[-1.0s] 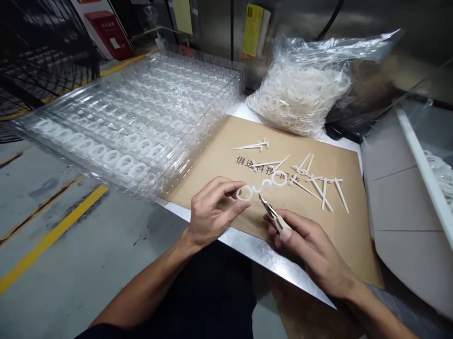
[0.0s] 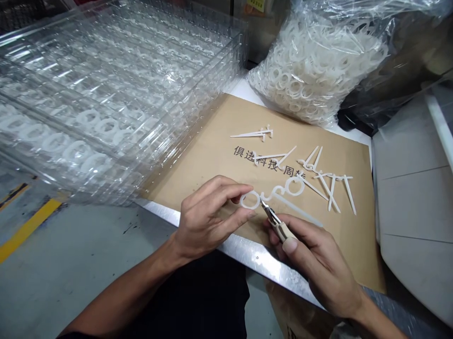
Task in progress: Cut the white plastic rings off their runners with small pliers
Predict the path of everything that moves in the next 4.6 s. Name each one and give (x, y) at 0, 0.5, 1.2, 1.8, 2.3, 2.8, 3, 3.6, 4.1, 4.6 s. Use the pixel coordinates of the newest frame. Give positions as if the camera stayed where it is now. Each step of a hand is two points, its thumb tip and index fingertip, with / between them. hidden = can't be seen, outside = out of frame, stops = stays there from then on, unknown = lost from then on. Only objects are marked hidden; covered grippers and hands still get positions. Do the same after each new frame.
small cutting pliers: (277, 224) (277, 223) (275, 221) (274, 221) (275, 221) (275, 221) (276, 220) (291, 204) hidden hidden
white plastic ring: (249, 200) (251, 200) (251, 200) (249, 199) (249, 202) (249, 202) (250, 202) (223, 230) (100, 158) outside
white plastic ring: (294, 186) (295, 188) (324, 188) (333, 227) (333, 227) (333, 227) (333, 227) hidden hidden hidden
white plastic runner: (285, 200) (286, 200) (287, 193) (353, 238) stops
left hand: (253, 207)/(254, 191) (254, 207)/(255, 191) (253, 207)/(255, 192) (256, 211)/(251, 191) (260, 218)/(249, 195) (259, 217)/(249, 196) (256, 215)/(249, 195) (226, 245)/(237, 213) outside (29, 89)/(56, 98)
right hand: (280, 235)/(266, 235) (278, 233)/(268, 235) (278, 229)/(271, 244) (278, 230)/(270, 241) (276, 230)/(266, 236) (277, 229)/(268, 238) (278, 230)/(269, 238) (291, 222)/(280, 205) unknown

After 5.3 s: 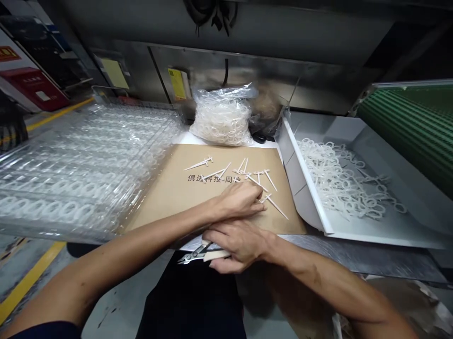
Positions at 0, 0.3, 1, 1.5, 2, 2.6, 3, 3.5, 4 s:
small cutting pliers: (201, 254) (199, 258) (203, 236) (219, 207) (221, 206) (222, 206) stops
white plastic runner: (275, 204) (250, 200) (218, 191) (210, 184) (218, 189) (224, 191) (226, 191) (239, 198) (239, 198)
left hand: (261, 203)/(257, 201) (235, 197)/(232, 201) (211, 203)/(209, 195) (204, 200)/(200, 192) stops
right hand: (212, 265)/(208, 246) (208, 267)/(204, 242) (209, 246)/(206, 225) (221, 212)/(220, 219) (222, 211)/(223, 222) (222, 211)/(224, 222) (222, 210)/(223, 221) (222, 209)/(223, 222) (225, 210)/(223, 218)

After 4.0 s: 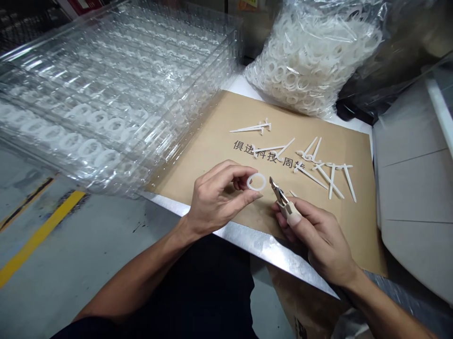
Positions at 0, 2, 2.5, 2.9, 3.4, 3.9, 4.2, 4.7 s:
small cutting pliers: (282, 201) (290, 201) (296, 188) (295, 186) (294, 183) (291, 188) (284, 191) (242, 247)
white plastic ring: (256, 182) (255, 179) (244, 190) (208, 229) (64, 259) hidden hidden hidden
left hand: (262, 192)/(258, 177) (264, 190)/(256, 174) (246, 200)/(248, 183) (207, 241)/(217, 216) (36, 285)/(92, 238) (18, 95)/(39, 94) (12, 77)/(39, 75) (293, 207)/(300, 203)
right hand: (287, 212)/(274, 216) (292, 213)/(279, 206) (293, 204)/(288, 192) unknown

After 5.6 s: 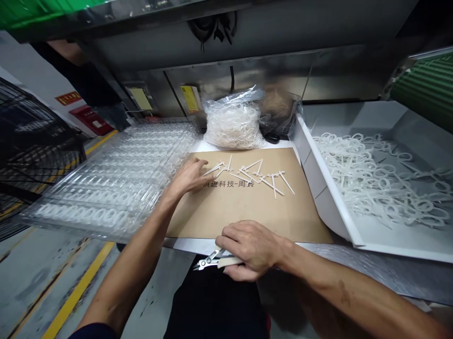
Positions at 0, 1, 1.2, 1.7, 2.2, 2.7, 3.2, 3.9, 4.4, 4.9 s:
small cutting pliers: (214, 261) (219, 222) (231, 214) (242, 215) (227, 221) (234, 203) (234, 206) stops
white plastic ring: hidden outside outside outside (218, 191) (211, 191) (210, 194) stops
white plastic ring: hidden outside outside outside (231, 183) (229, 177) (231, 182) (232, 182) stops
white plastic runner: hidden outside outside outside (224, 186) (221, 183) (226, 186) (229, 187) stops
bunch of white runner scraps: (241, 175) (276, 176) stops
left hand: (215, 175)/(210, 165) (367, 108)/(364, 100) outside outside (221, 196)/(220, 191) (214, 195)/(213, 190) (216, 197)/(215, 190) stops
right hand: (225, 269)/(221, 249) (224, 236)/(225, 214) (229, 226)/(232, 210) (234, 222)/(235, 209) (232, 231)/(232, 218) (236, 210)/(235, 216) (235, 212)/(236, 221) stops

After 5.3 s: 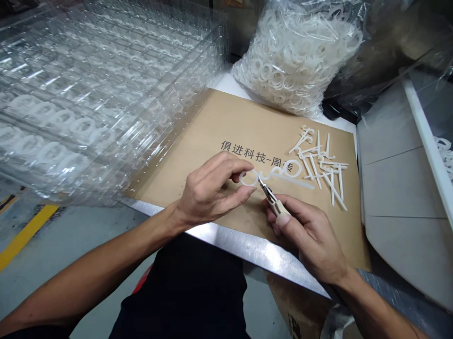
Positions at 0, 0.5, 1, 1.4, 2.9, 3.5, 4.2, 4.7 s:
small cutting pliers: (273, 201) (272, 200) (270, 201) (271, 195) (275, 199) (316, 164) (304, 170) (305, 176)
white plastic ring: (248, 177) (248, 177) (247, 180) (245, 179) outside hidden hidden hidden
white plastic ring: (292, 169) (293, 169) (310, 172) hidden (258, 200) (256, 184) (254, 169) (251, 170)
white plastic runner: (285, 177) (286, 177) (277, 179) hidden (244, 189) (255, 182) (267, 174) (269, 173)
left hand: (253, 183)/(256, 172) (253, 184)/(256, 174) (254, 187)/(255, 177) (250, 185)/(251, 172) outside (267, 197)/(260, 193) (251, 178)/(253, 175) (251, 173)/(252, 167)
right hand: (275, 210)/(272, 222) (275, 209)/(271, 221) (274, 210)/(264, 223) (275, 206)/(267, 220) (280, 208)/(267, 201) (319, 180)/(297, 175) (305, 185)/(290, 180) (304, 186)/(287, 179)

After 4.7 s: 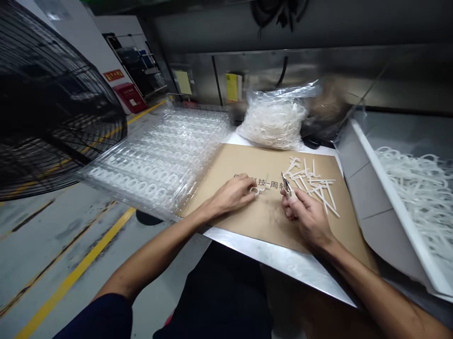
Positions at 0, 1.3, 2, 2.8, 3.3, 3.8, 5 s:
small cutting pliers: (288, 189) (273, 202) (273, 202) (273, 202) (272, 202) (272, 202) (281, 198)
white plastic ring: (254, 191) (256, 185) (257, 187) (258, 187) (255, 184) (255, 184) (242, 192)
white plastic runner: (266, 191) (277, 181) (281, 186) (279, 185) (262, 203) stops
left hand: (254, 193)/(254, 189) (258, 188)/(262, 179) (260, 190)/(263, 181) (260, 191)/(264, 183) (262, 193)/(258, 178) (262, 194)/(258, 179) (247, 197)/(252, 187)
right hand: (287, 195)/(279, 194) (275, 208)/(267, 212) (275, 208)/(269, 215) (275, 206)/(274, 222) (274, 208)/(268, 217) (274, 208)/(267, 216) (279, 202)/(276, 205)

